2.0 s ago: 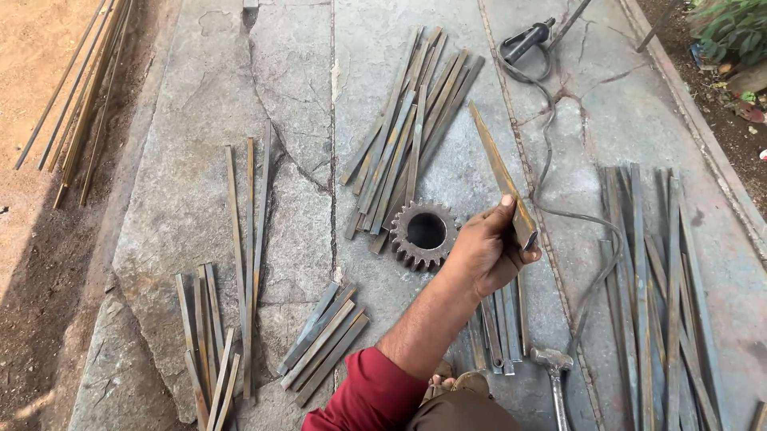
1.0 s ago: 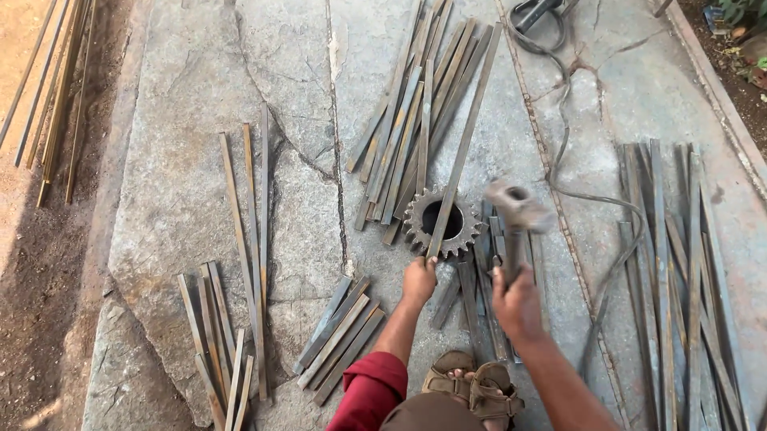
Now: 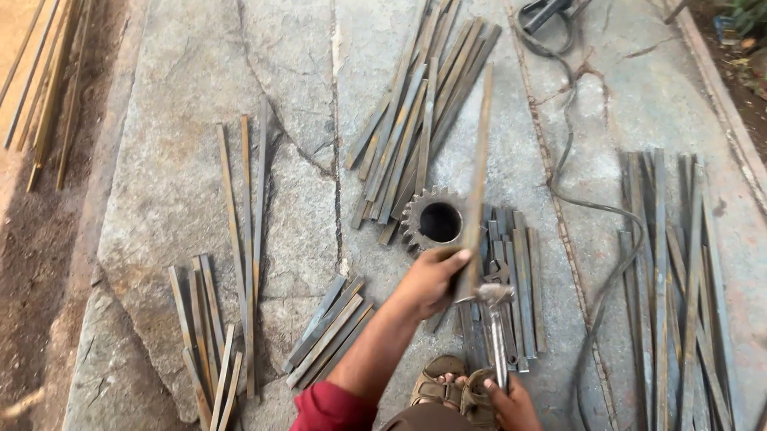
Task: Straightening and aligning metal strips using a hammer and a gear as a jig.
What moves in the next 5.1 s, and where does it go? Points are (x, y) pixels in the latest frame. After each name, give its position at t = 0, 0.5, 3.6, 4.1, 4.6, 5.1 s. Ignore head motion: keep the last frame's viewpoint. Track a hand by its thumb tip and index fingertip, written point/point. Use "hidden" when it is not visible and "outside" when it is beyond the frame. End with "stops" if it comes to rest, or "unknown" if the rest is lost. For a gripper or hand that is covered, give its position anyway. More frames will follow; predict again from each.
long flat metal strip: (479, 180) (498, 154) (497, 190) (451, 189) (467, 143) (463, 149)
steel-handled hammer: (497, 329) (449, 394) (454, 392) (487, 359) (516, 264) (492, 241)
left hand: (467, 252)/(474, 253) (511, 188)/(529, 202) (502, 265)/(503, 263) (410, 313)/(398, 304) (434, 258)/(402, 260) (432, 262)/(403, 263)
right hand: (487, 383)/(489, 383) (446, 405)/(441, 402) outside/(449, 426) (490, 424)/(496, 414) (502, 332)/(512, 324) (484, 290)/(496, 286)

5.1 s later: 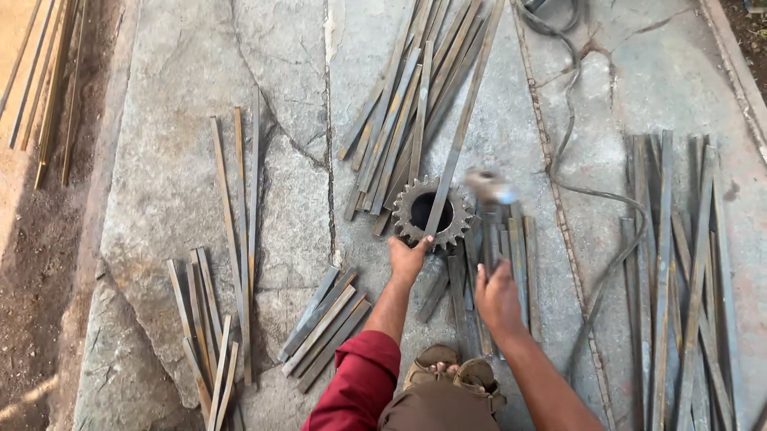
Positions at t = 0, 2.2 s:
long flat metal strip: (463, 122) (497, 163)
steel-handled hammer: (490, 218) (423, 392)
left hand: (431, 240)/(402, 241) (496, 217)/(527, 229)
right hand: (481, 268)/(494, 264) outside/(426, 422)

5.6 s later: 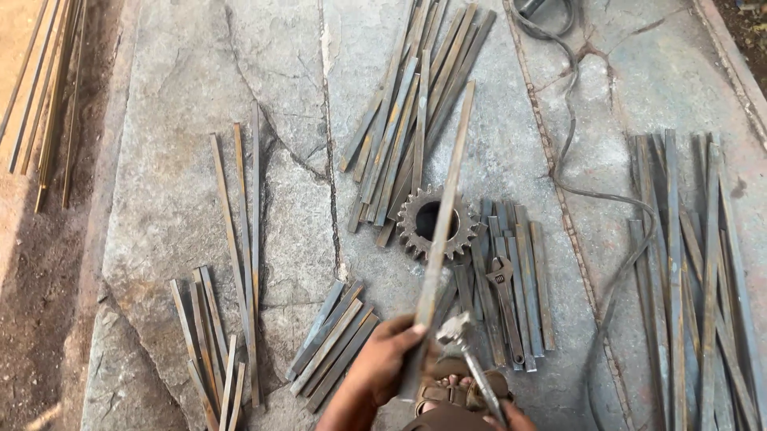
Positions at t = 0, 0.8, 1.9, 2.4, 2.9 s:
long flat metal strip: (443, 221) (463, 153) (512, 191) (515, 192) (511, 200)
steel-handled hammer: (473, 365) (502, 199) hidden hidden (423, 329)
left hand: (422, 321)/(431, 316) (420, 274)/(421, 285) (521, 229)/(540, 243) (526, 238)/(562, 233) (518, 256)/(551, 248)
right hand: (490, 411)/(494, 386) (485, 253)/(500, 249) unknown

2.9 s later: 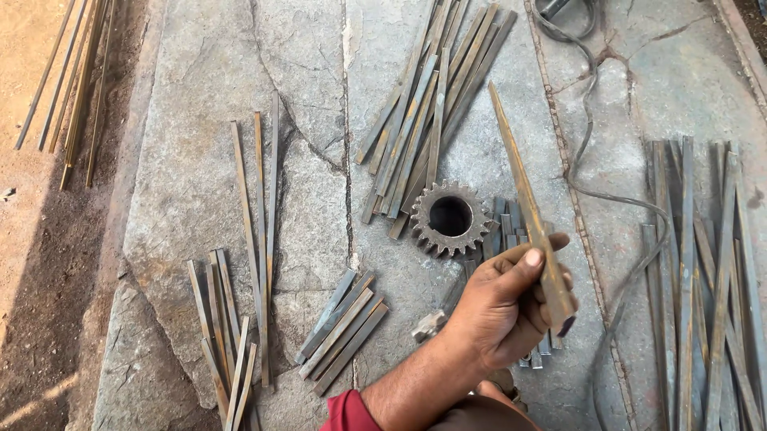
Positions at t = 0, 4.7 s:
long flat metal strip: (525, 195) (519, 166)
left hand: (531, 250)/(563, 243) (506, 202)/(532, 222)

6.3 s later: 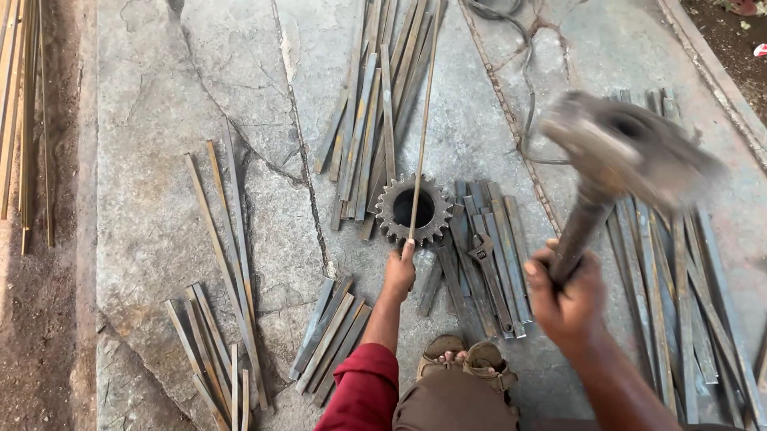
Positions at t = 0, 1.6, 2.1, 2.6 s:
long flat metal strip: (424, 126) (462, 167) (456, 169) (416, 209)
steel-handled hammer: (599, 192) hidden hidden (469, 317)
left hand: (410, 239)/(408, 255) (477, 217)/(497, 216) (471, 217)/(497, 216) (403, 330)/(400, 321)

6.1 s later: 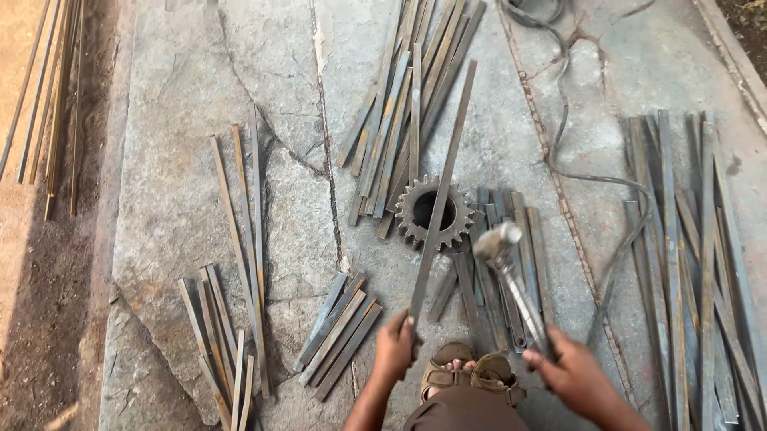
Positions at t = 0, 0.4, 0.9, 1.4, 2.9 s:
long flat metal strip: (442, 198) (453, 188) (428, 201) (416, 176) hidden
steel-handled hammer: (515, 285) (530, 213) (500, 283) (493, 287) (531, 336)
left hand: (410, 320)/(408, 307) (401, 341)/(394, 321) (388, 324)/(388, 330) (364, 293)/(369, 282) (428, 304)/(395, 263)
right hand: (522, 353)/(530, 350) (501, 249)/(513, 240) (498, 319)/(503, 319) (470, 304)/(476, 292) (531, 261)/(539, 250)

